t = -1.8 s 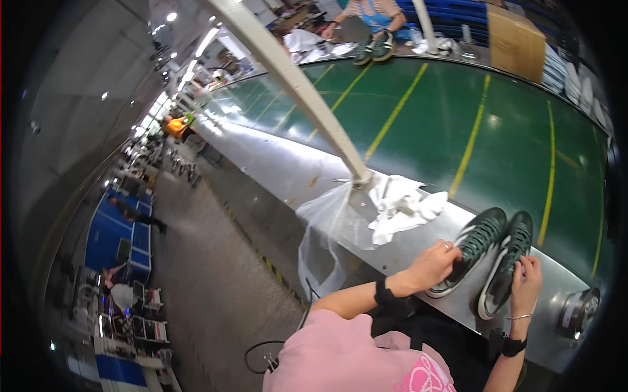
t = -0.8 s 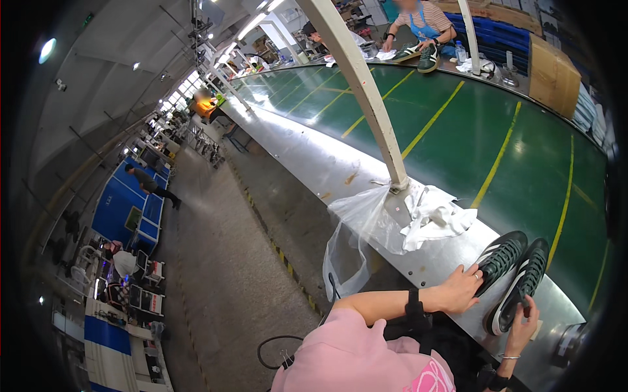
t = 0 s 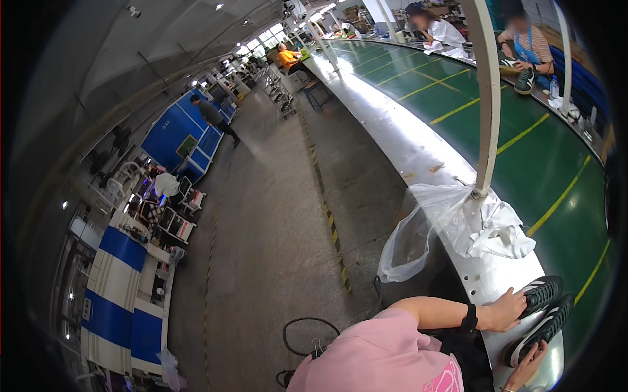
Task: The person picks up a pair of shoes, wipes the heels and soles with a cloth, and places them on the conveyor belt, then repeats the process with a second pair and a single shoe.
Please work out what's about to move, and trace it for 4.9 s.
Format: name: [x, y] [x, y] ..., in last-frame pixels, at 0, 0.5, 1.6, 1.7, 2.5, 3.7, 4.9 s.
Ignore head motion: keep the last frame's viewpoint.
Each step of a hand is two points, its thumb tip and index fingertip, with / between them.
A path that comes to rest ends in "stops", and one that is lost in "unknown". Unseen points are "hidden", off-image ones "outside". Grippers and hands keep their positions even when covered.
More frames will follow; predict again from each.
left hand: [515, 324]/[519, 308] [513, 321]/[512, 317] [508, 325]/[528, 299] [508, 324]/[527, 297] [523, 278]/[524, 277] [525, 281]/[520, 279] [533, 272]/[540, 288]
right hand: [537, 342]/[541, 341] [534, 344]/[536, 343] [526, 357]/[546, 343] [526, 357]/[546, 342] [541, 342]/[550, 337] [540, 340]/[545, 337] [549, 337]/[547, 316]

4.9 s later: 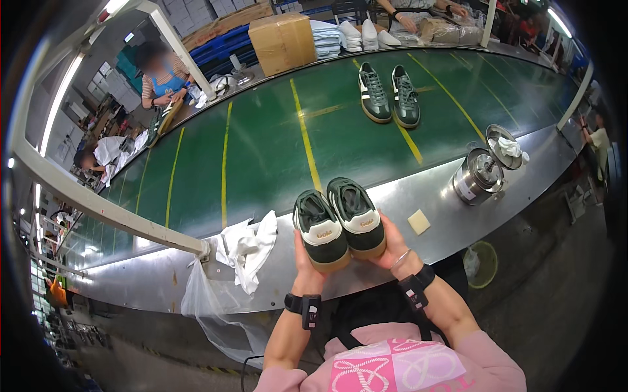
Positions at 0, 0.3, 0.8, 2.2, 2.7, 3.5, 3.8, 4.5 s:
green sneaker with white stripes (right foot, first pair): [355, 216] [356, 217] [365, 223] [363, 303] [363, 302] [368, 304] [369, 303] [372, 296]
small white cloth: [509, 148] [509, 148] [509, 148] [512, 135] [382, 266] [368, 286] [368, 286] [369, 276]
left hand: [295, 229]/[318, 219] [296, 229]/[314, 220] [354, 261]/[358, 232] [364, 314]/[364, 299] [358, 317]/[360, 303] [359, 320]/[359, 305] [360, 319]/[360, 305] [365, 313]/[363, 302]
right hand: [377, 210]/[351, 215] [375, 211]/[351, 214] [383, 217]/[361, 221] [514, 141]/[512, 132] [393, 265]/[385, 259] [375, 288]/[363, 284] [375, 286]/[364, 282] [377, 279]/[366, 274]

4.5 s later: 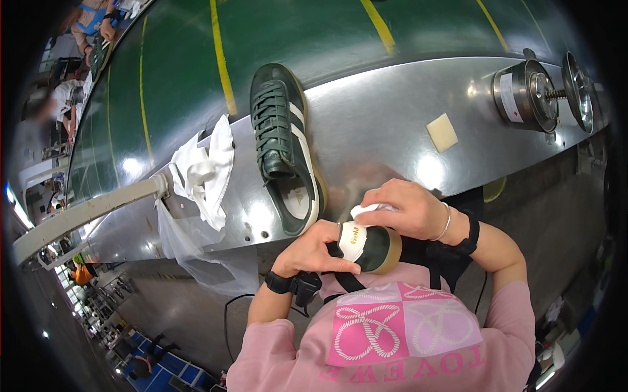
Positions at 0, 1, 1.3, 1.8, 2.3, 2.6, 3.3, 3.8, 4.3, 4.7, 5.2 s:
green sneaker with white stripes (left foot, first pair): [286, 147] [286, 147] [286, 147] [286, 147] [286, 147] [286, 147] [286, 147] [286, 147] [273, 123] [191, 60] [161, 29]
green sneaker with white stripes (right foot, first pair): [368, 245] [372, 252] [364, 256] [349, 273] [354, 267] [343, 259] [341, 140] [331, 133] [324, 137] [241, 59] [189, 8]
small white cloth: [365, 211] [348, 234] [364, 214] [360, 260] [363, 239] [399, 188] [574, 82] stops
left hand: [358, 272]/[356, 251] [359, 267]/[359, 248] [359, 286]/[360, 267] [348, 303]/[355, 286] [349, 298]/[350, 282] [340, 300]/[339, 274] [355, 251]/[358, 234] [341, 237]/[335, 216] [309, 181]/[291, 134] [214, 65]/[210, 51] outside
right hand: [377, 228]/[360, 224] [366, 241]/[348, 236] [378, 220]/[360, 219] [371, 267]/[354, 271] [373, 248]/[361, 248] [420, 194]/[409, 190] unknown

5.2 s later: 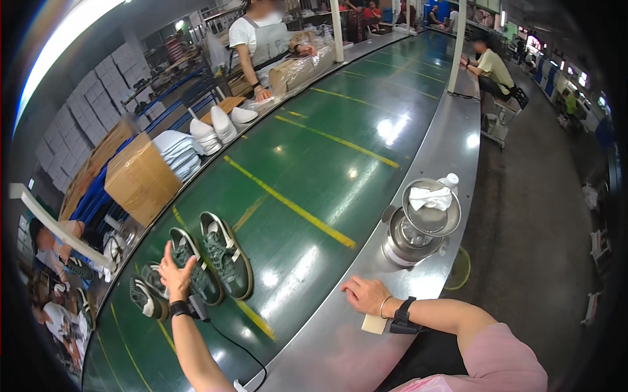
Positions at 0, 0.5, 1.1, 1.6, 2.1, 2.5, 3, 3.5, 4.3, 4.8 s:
green sneaker with white stripes (left foot, second pair): [197, 269] [196, 267] [199, 272] [258, 327] outside outside stops
green sneaker with white stripes (right foot, second pair): [227, 256] [223, 256] [224, 267] [284, 354] [308, 375] [311, 371] stops
small white cloth: [430, 198] [430, 198] [430, 198] [430, 198] [430, 198] [430, 198] [427, 192] [420, 240] [379, 288] [396, 275]
left hand: [193, 260]/[168, 243] [217, 245]/[199, 237] [214, 259]/[196, 253] [264, 384]/[262, 373] outside [273, 350]/[259, 337] [263, 339]/[254, 341] [336, 328]/[328, 305] [387, 307]/[392, 292] [375, 329]/[388, 311]
right hand: [350, 293]/[345, 289] [349, 292]/[345, 289] [344, 293]/[341, 289] [341, 290]/[340, 284] [345, 286]/[342, 283] [432, 237]/[430, 231] [434, 200]/[427, 187] [439, 236]/[428, 229] [385, 275]/[354, 273] [404, 274]/[385, 248]

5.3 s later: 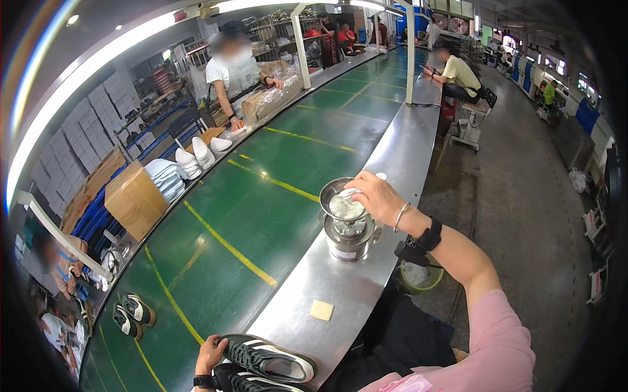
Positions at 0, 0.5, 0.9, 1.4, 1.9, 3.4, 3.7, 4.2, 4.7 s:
green sneaker with white stripes (right foot, second pair): [267, 359] [269, 356] [230, 342] [213, 326] [206, 329] [207, 336] [241, 346] [267, 350] [267, 350]
small white cloth: [350, 195] [355, 198] [349, 208] [344, 199] hidden [294, 349] [301, 329] [303, 332] [291, 361]
left hand: [225, 341]/[216, 337] [222, 333]/[220, 333] [195, 321]/[179, 315] [184, 304]/[164, 301] [183, 304]/[164, 303] [191, 307]/[170, 303] [196, 316]/[193, 313] [220, 365]/[210, 362] [208, 365]/[206, 363]
right hand: [351, 197]/[348, 189] [352, 201]/[352, 200] [354, 201]/[353, 200] [350, 194]/[348, 189] [277, 342]/[268, 340] [299, 343]/[291, 344] [312, 323]/[304, 321] [314, 325]/[307, 323] [307, 353]/[298, 353]

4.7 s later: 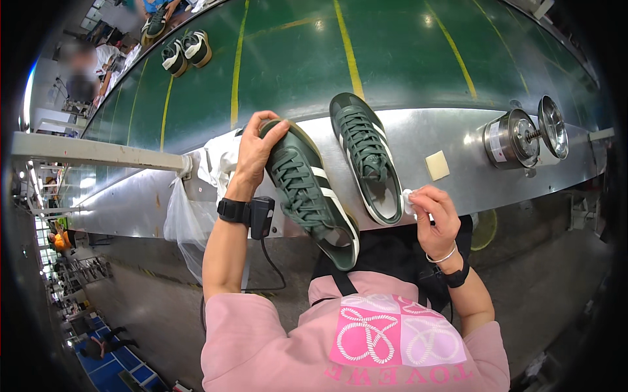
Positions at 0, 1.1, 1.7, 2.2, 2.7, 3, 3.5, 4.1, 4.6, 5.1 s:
green sneaker with white stripes (left foot, second pair): [309, 191] [265, 169] [285, 162] [274, 159] [283, 163] [308, 167] [302, 163] stops
small white cloth: [408, 201] hidden hidden [335, 238] [544, 153] [555, 127] [559, 130] hidden hidden hidden
left hand: [284, 123]/[278, 119] [289, 97]/[246, 86] [296, 93]/[251, 82] [256, 89]/[222, 85] [256, 87]/[245, 81] [296, 138]/[289, 116] [301, 187]/[290, 177] [338, 208]/[321, 192] [341, 210]/[323, 193] [323, 207]/[307, 185]
right hand: [414, 204]/[413, 197] [332, 220]/[326, 211] [326, 216]/[320, 208] [359, 240]/[343, 234] [551, 153]/[554, 142] [563, 133]/[564, 121] [412, 171]/[396, 154] [382, 177]/[379, 170] [373, 200]/[379, 179] [392, 187]/[389, 177]

